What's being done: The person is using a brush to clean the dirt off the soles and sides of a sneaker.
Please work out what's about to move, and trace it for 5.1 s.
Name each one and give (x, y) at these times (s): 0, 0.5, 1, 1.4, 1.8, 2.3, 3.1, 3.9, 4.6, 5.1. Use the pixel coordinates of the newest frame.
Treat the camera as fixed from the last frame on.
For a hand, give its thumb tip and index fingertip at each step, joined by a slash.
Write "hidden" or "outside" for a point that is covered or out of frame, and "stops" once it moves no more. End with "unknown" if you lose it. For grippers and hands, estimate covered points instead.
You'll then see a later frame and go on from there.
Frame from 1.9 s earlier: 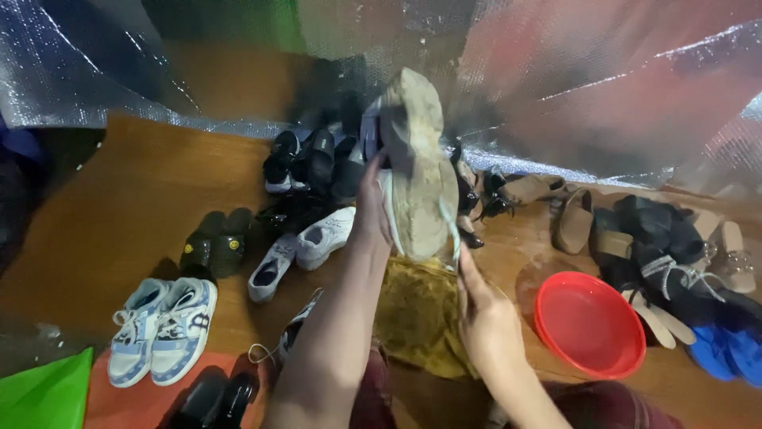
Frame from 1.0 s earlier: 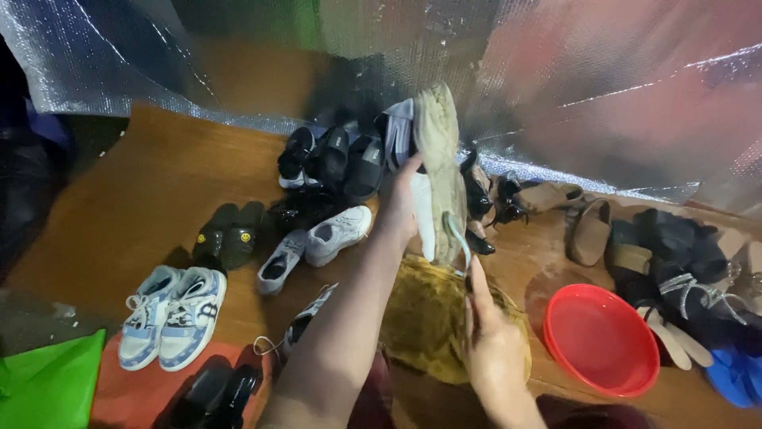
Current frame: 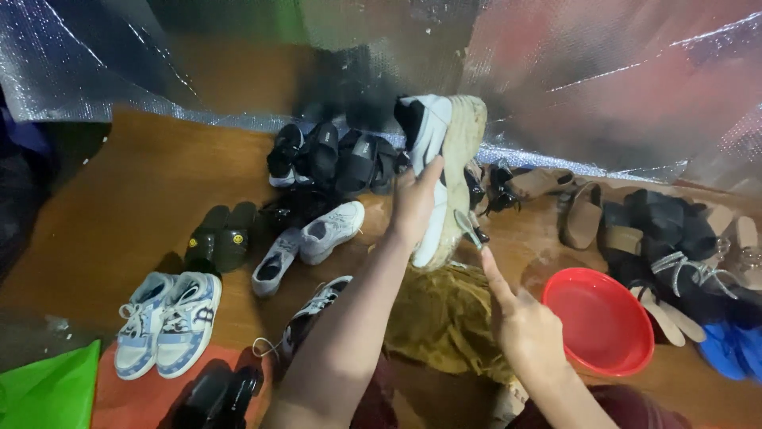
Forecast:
white sneaker with dirty thick sole: (448, 179) (433, 169) (448, 171) (452, 172) (466, 186) (477, 209) (464, 207) (465, 211) (460, 206) (456, 201)
light green toothbrush: (473, 235) (469, 222) (478, 203) (473, 193) (493, 182) (515, 161) (510, 168) (504, 172) (485, 204) (483, 201)
left hand: (450, 161)/(442, 167) (428, 161)/(437, 167) (444, 169)/(450, 168) (456, 165)/(449, 172) (471, 166)/(459, 175) (490, 182)/(476, 194) (470, 176)/(463, 184) (486, 168)/(465, 178) (467, 169)/(463, 185) (459, 159)/(455, 170)
right hand: (501, 294)/(488, 248) (484, 284)/(482, 234) (490, 266)/(493, 221) (479, 259)/(479, 214) (511, 240)/(500, 201) (535, 205)/(521, 167) (531, 213)/(519, 176) (526, 221)/(513, 184) (510, 250)/(494, 211) (511, 253)/(497, 213)

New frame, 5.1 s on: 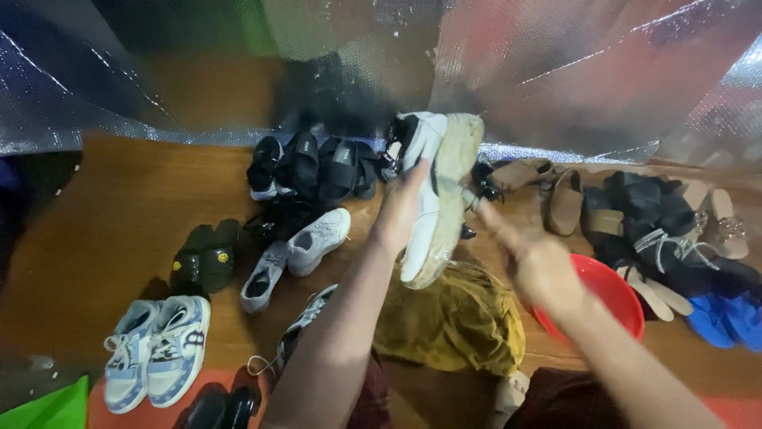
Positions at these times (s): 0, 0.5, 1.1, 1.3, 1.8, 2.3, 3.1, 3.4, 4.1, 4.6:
white sneaker with dirty thick sole: (438, 198) (437, 199) (447, 203) (438, 192) (435, 189) (419, 181) (412, 183) (412, 186) (428, 186) (407, 181)
light green toothbrush: (467, 195) (477, 177) (468, 166) (469, 188) (458, 187) (457, 219) (461, 225) (456, 233) (463, 214) (455, 256)
left hand: (436, 156)/(436, 168) (430, 150)/(429, 158) (430, 156)/(438, 156) (426, 148)/(429, 153) (416, 161)/(428, 162) (394, 158)/(410, 163) (387, 158)/(406, 165) (382, 161)/(396, 159) (407, 157)/(404, 169) (377, 159)/(394, 157)
right hand: (498, 245)/(481, 207) (501, 235)/(489, 198) (496, 217)/(479, 185) (496, 243)/(481, 207) (491, 240)/(483, 202) (497, 290)/(474, 239) (493, 297)/(477, 247) (483, 309)/(473, 254) (479, 279)/(473, 235) (484, 329)/(470, 276)

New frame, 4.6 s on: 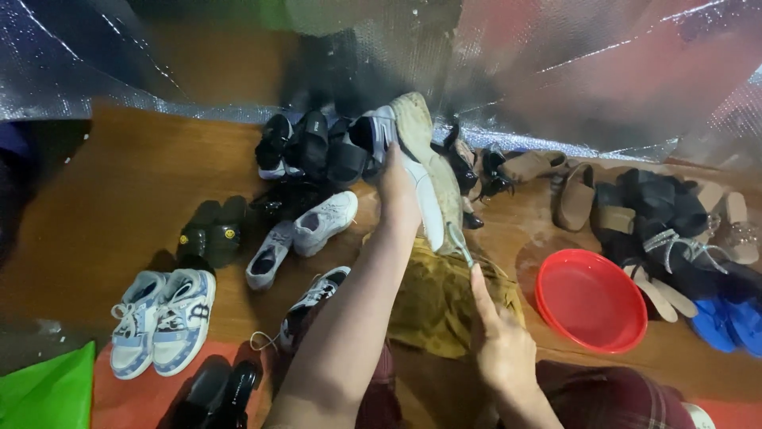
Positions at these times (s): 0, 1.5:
light green toothbrush: (463, 249) (462, 227)
right hand: (488, 324)/(478, 270) (483, 303)/(473, 247)

